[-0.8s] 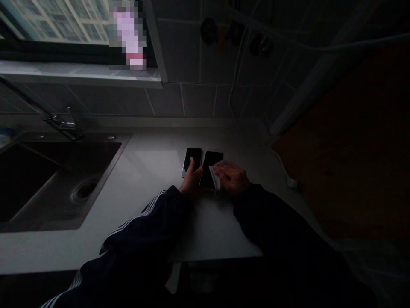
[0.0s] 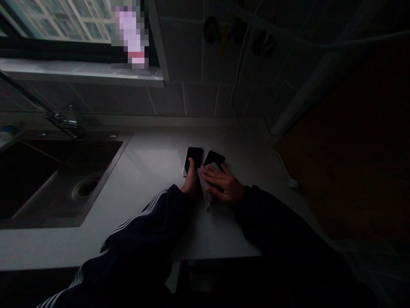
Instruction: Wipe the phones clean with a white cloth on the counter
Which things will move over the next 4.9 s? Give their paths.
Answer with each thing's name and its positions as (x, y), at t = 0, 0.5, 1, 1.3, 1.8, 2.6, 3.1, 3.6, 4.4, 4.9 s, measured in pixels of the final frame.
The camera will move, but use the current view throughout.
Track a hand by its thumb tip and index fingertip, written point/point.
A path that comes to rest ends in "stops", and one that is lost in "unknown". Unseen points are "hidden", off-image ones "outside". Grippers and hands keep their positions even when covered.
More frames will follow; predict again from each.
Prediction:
white cloth: (207, 182) (209, 174) (213, 173) (212, 180) (223, 176) (210, 177) (215, 175) (211, 172) (211, 176) (205, 180)
left hand: (192, 158)/(217, 161) (195, 160)/(218, 161) (200, 160)/(221, 161) (193, 157)/(214, 162) (192, 156)/(216, 162) (191, 157)/(214, 159) (190, 158)/(215, 160) (203, 160)/(218, 159) (196, 158)/(211, 154) (192, 157)/(206, 154)
right hand: (206, 189)/(200, 175) (209, 181)/(205, 165) (211, 178)/(206, 166) (208, 193)/(202, 191) (224, 170)/(217, 168) (209, 192)/(202, 186) (214, 184)/(207, 179) (207, 188)/(208, 161) (213, 189)/(202, 176) (208, 201)/(197, 184)

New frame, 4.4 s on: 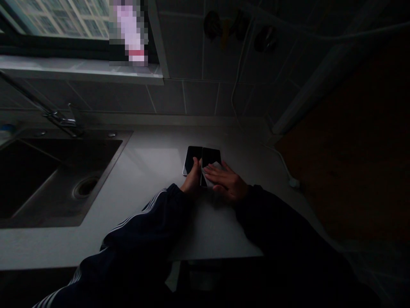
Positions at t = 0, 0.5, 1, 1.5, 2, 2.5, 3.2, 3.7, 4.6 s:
white cloth: (211, 175) (205, 179) (214, 180) (216, 171) (214, 172) (219, 174) (211, 174) (221, 165) (208, 181)
left hand: (196, 157)/(211, 154) (192, 156)/(207, 153) (193, 155)/(205, 151) (200, 157)/(210, 153) (209, 162)/(217, 156) (203, 158)/(215, 156) (196, 156)/(211, 154) (194, 155)/(214, 156) (190, 157)/(215, 160)
right hand: (213, 189)/(202, 176) (208, 201)/(197, 183) (215, 181)/(207, 177) (215, 174)/(214, 156) (212, 188)/(211, 158) (218, 172)/(210, 164) (209, 193)/(201, 173) (222, 170)/(213, 164) (212, 197)/(203, 195)

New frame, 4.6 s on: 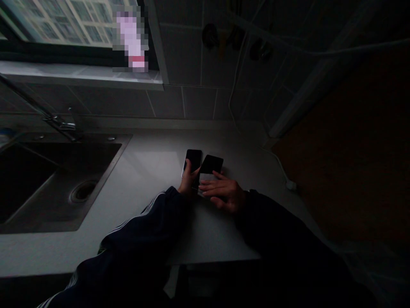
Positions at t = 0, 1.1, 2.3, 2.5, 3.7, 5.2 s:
white cloth: (207, 183) (206, 184) (210, 179) (221, 175) (222, 170) (203, 186)
left hand: (189, 160)/(214, 163) (191, 160)/(214, 165) (194, 159)/(215, 167) (199, 161)/(219, 167) (198, 160)/(219, 167) (196, 161)/(220, 169)
right hand: (211, 199)/(202, 198) (208, 209)/(198, 195) (208, 194)/(200, 187) (216, 175)/(212, 161) (219, 170)/(213, 161) (198, 204)/(193, 185)

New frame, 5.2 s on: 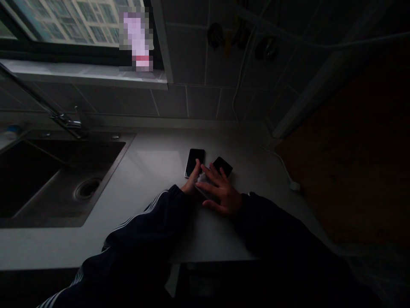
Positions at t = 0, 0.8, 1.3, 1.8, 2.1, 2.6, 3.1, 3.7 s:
white-backed smartphone: (215, 178) (216, 176) (215, 174) (217, 171) (212, 168) (216, 174) (218, 171) (214, 172)
white cloth: (206, 186) (208, 183) (217, 174) (213, 180) (212, 177) (224, 172) (221, 169) (226, 168)
left hand: (199, 160)/(223, 169) (199, 160)/(221, 165) (204, 161)/(219, 163) (203, 159)/(218, 159) (198, 158)/(212, 156) (207, 163)/(220, 162) (204, 159)/(219, 162) (204, 159)/(220, 160)
right hand: (201, 204)/(196, 184) (203, 196)/(199, 181) (221, 172)/(219, 157) (212, 183)/(207, 170) (209, 186)/(204, 173) (226, 166)/(224, 153) (219, 173)/(213, 167) (227, 165)/(226, 152)

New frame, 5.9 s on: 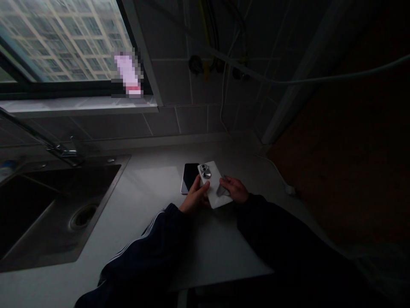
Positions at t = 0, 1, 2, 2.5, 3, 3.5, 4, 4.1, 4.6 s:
white-backed smartphone: (215, 184) (211, 192) (209, 193) (209, 193) (208, 193) (207, 192) (207, 191) (208, 193) (209, 195)
white cloth: (224, 187) (216, 179) (213, 180) (213, 180) (213, 184) (210, 183) (208, 187) (212, 181) (214, 179)
left hand: (211, 183)/(206, 173) (203, 180)/(217, 179) (203, 179)/(216, 179) (204, 180)/(218, 183) unknown
right hand: (218, 179)/(215, 183) (207, 194)/(211, 170) (209, 195)/(209, 173) (209, 195)/(208, 173) (207, 199)/(206, 176) (205, 203)/(202, 181) (204, 205)/(201, 182) (207, 199)/(204, 177) (209, 194)/(208, 173)

